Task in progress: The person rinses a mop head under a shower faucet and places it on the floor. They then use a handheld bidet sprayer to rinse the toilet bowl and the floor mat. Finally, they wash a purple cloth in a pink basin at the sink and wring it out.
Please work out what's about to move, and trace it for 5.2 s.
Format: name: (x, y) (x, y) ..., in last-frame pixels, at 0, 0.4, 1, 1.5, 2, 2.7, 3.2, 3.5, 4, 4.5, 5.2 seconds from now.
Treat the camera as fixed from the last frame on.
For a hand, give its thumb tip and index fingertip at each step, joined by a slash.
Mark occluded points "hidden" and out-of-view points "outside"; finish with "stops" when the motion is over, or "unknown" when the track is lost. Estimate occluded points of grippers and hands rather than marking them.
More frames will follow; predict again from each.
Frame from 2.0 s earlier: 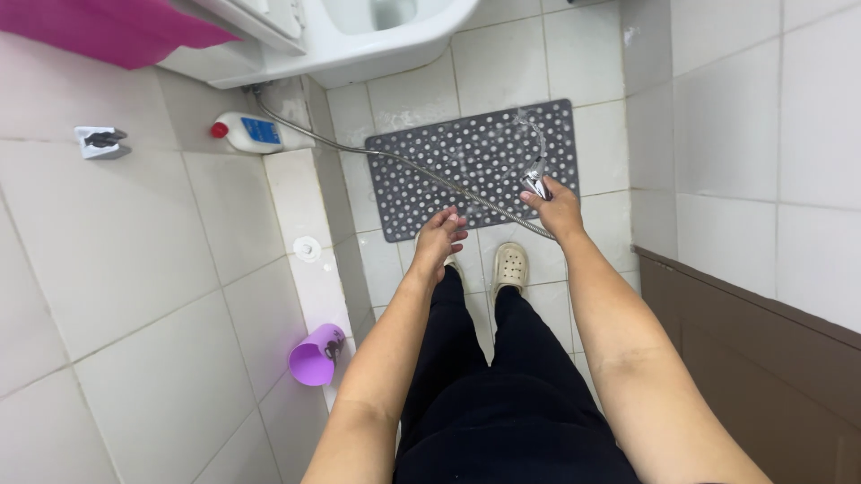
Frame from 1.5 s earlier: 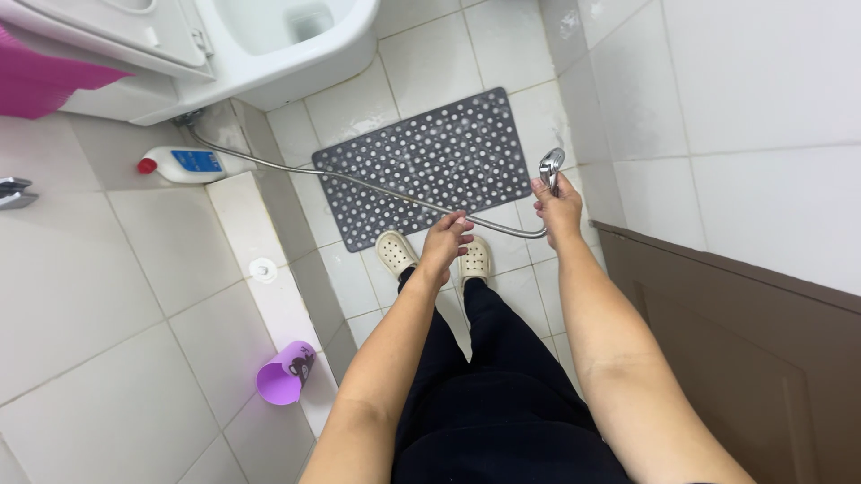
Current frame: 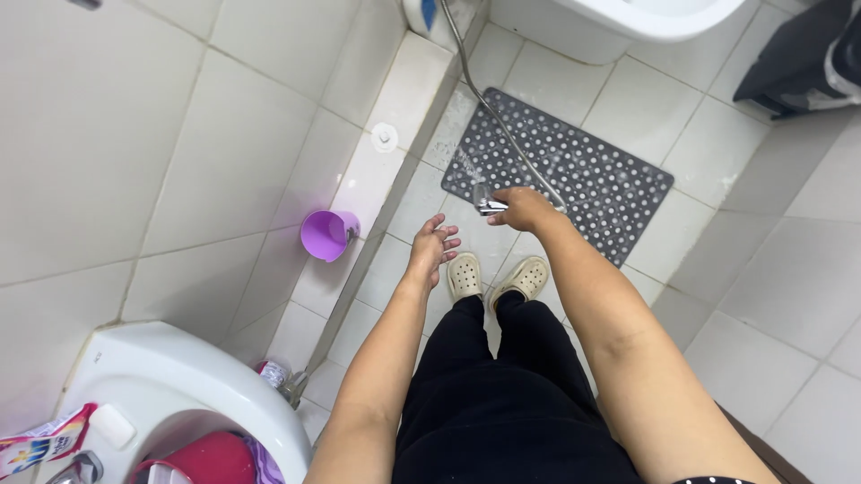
chrome handheld bidet sprayer: (490, 204) (498, 189) (556, 195) (494, 328) (451, 442) (445, 426) (422, 393) (434, 337) (539, 327) (641, 349) (591, 271)
left hand: (445, 230)/(441, 217) (432, 218)/(434, 208) (499, 262)/(498, 253) (507, 361)/(501, 351) (507, 452)/(500, 442) (502, 466)/(496, 454) (512, 447)/(503, 436) (533, 397)/(524, 390) (601, 357)/(588, 350) (681, 371)/(661, 367) (646, 340)/(631, 334)
right hand: (490, 223)/(492, 200) (496, 208)/(501, 182) (566, 208)/(552, 187) (514, 333)/(489, 321) (472, 437)/(448, 437) (462, 425)/(439, 420) (443, 399)/(421, 387) (457, 338)/(434, 328) (552, 319)/(529, 326) (654, 339)/(633, 351) (609, 262)/(581, 270)

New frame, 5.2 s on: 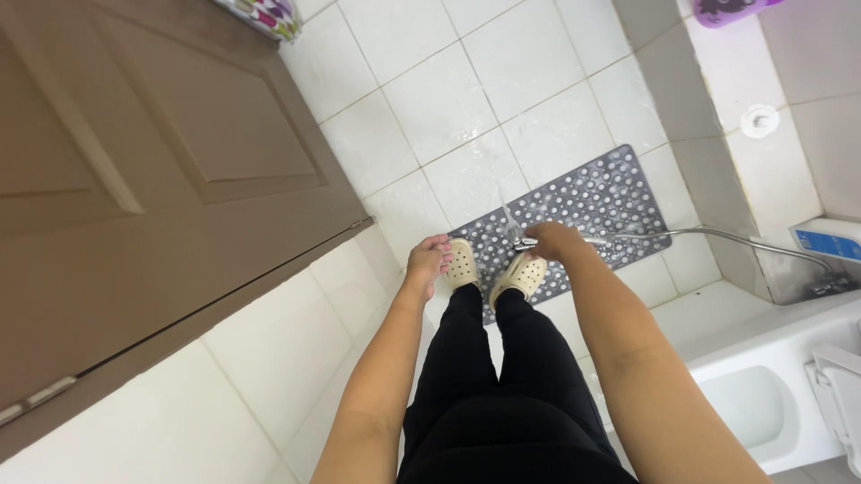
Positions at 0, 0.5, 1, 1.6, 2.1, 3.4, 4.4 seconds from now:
chrome handheld bidet sprayer: (523, 241) (616, 226) (613, 232) (771, 281) outside outside outside
left hand: (441, 248)/(447, 238) (518, 253)/(524, 244) (568, 244)/(574, 239) (621, 250)/(622, 247) outside outside outside
right hand: (527, 260)/(525, 232) (610, 245)/(618, 221) (610, 253)/(619, 225) (737, 281)/(763, 272) outside outside outside

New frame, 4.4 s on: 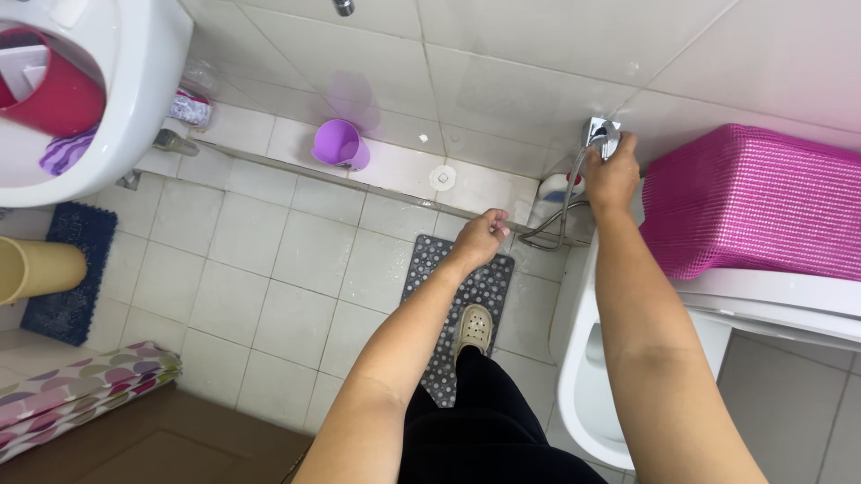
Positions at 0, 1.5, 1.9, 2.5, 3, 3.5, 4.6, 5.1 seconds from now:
pink-red plastic water dipper: (51, 85) (51, 85) (51, 85) (51, 85) (51, 85) (33, 101) (34, 85) (10, 86)
left hand: (505, 230)/(505, 216) (3, 154)/outside (71, 95)/(49, 77) outside outside outside (91, 67)/(92, 59) (94, 92)/(96, 83)
right hand: (593, 150)/(622, 136) (190, 195)/(189, 166) (56, 191)/(49, 169) outside outside outside (16, 112)/(65, 108) (2, 143)/(48, 136)

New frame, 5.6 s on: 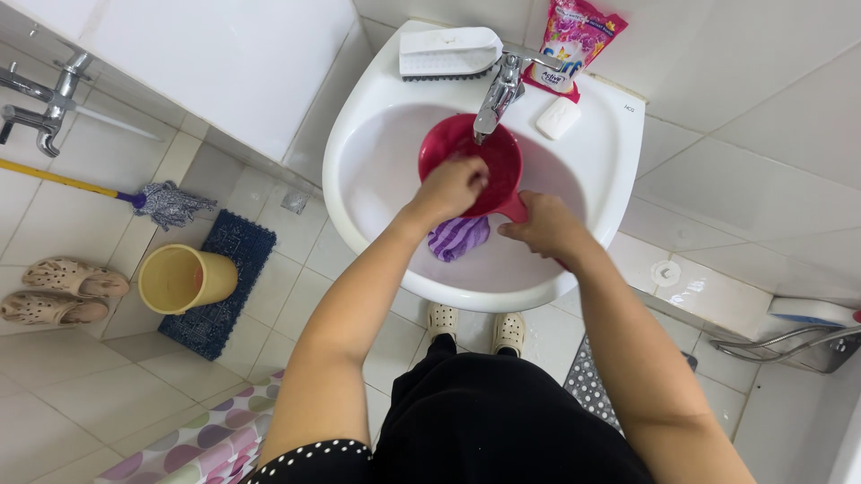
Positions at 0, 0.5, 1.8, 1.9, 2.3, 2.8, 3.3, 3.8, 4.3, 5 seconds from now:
pink-red plastic water dipper: (470, 165) (488, 188) (448, 170) (451, 168) (448, 168) (449, 174) (449, 174) (449, 174) (449, 174) (410, 191)
purple striped cloth: (459, 237) (460, 240) (479, 177) (483, 169) (469, 174) (466, 174) (433, 168) (428, 191) (426, 169) (330, 158)
left hand: (477, 192)/(480, 189) (459, 268)/(461, 219) (471, 172)/(476, 163) (470, 161)/(474, 152) (471, 197)/(474, 164) (475, 157)/(464, 157) (434, 182)/(419, 152) (467, 199)/(464, 192) (450, 181)/(439, 155) (348, 171)/(331, 148)
right hand: (499, 230)/(515, 221) (524, 223)/(535, 231) (486, 218)/(508, 196) (485, 219)/(508, 200) (485, 218)/(505, 199) (502, 177)/(509, 170) (442, 149)/(441, 135) (408, 155)/(414, 170) (437, 148)/(446, 136) (449, 255)/(447, 244)

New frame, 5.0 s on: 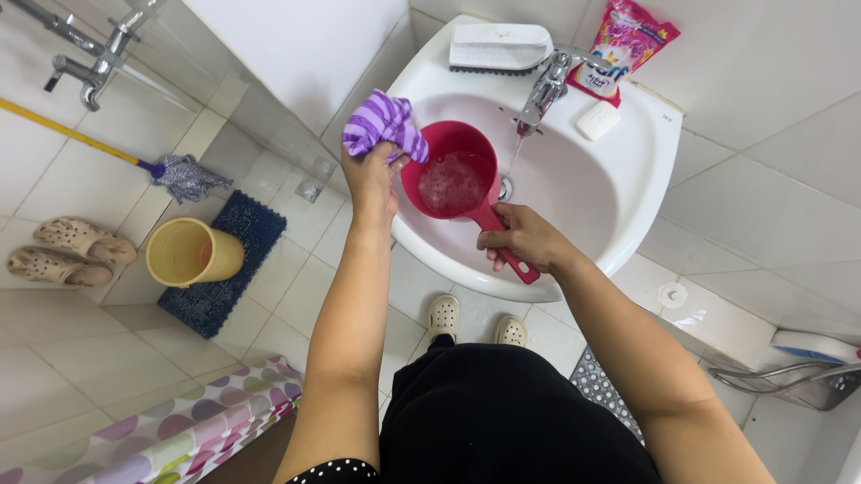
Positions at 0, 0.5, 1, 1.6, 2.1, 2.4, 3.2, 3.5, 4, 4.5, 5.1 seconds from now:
pink-red plastic water dipper: (451, 171) (458, 138) (479, 169) (500, 168) (495, 163) stops
purple striped cloth: (383, 126) (373, 149) (405, 134) (462, 144) (508, 159) (505, 143) (496, 190) (521, 151) (527, 128) (509, 136) (489, 150)
left hand: (392, 146)/(378, 122) (389, 159)/(368, 143) (411, 147)/(374, 123) (464, 153)/(458, 128) (513, 169)/(496, 147) (513, 144)/(519, 135) (495, 141)/(492, 147) (511, 152)/(524, 135) (514, 147)/(522, 137) (490, 134)/(508, 138) (504, 136)/(471, 143)
right hand: (482, 238)/(480, 228) (515, 214)/(499, 179) (515, 224)/(517, 227) (507, 222)/(517, 222) (518, 177)/(540, 142) (508, 178)/(516, 129) (503, 171)/(502, 165) (524, 153)/(531, 128) (504, 116)/(525, 89) (490, 190)/(489, 165) (504, 125)/(502, 136)

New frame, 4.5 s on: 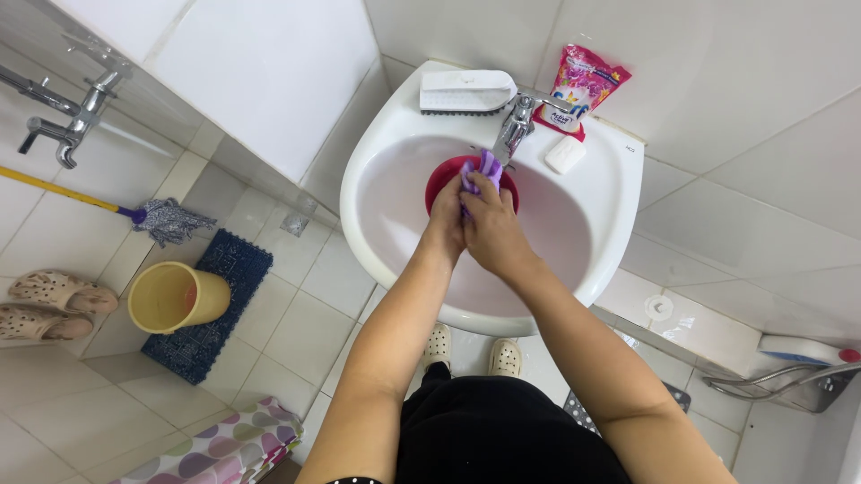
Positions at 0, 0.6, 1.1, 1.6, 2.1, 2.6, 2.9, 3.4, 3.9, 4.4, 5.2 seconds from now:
purple striped cloth: (482, 172) (465, 186) (495, 183) (511, 189) (485, 192) (483, 200) (479, 195) (467, 201) (476, 176) (490, 185) (487, 186)
left hand: (465, 170)/(482, 173) (477, 173)/(447, 179) (483, 160)/(494, 174) (487, 155)/(497, 169) (459, 171)/(453, 171) (484, 212)/(476, 183) (462, 203)/(460, 181) (454, 204)/(468, 176) (473, 199)/(459, 162) (475, 166)/(490, 169) (464, 161)/(482, 170)
right hand: (467, 226)/(464, 202) (477, 161)/(477, 171) (486, 190)/(489, 170) (499, 185)/(511, 180) (505, 188)/(531, 195) (481, 190)/(501, 185) (481, 186)/(488, 164) (485, 190)/(478, 182) (489, 166)/(492, 162) (493, 177)/(500, 171) (484, 193)/(509, 175)

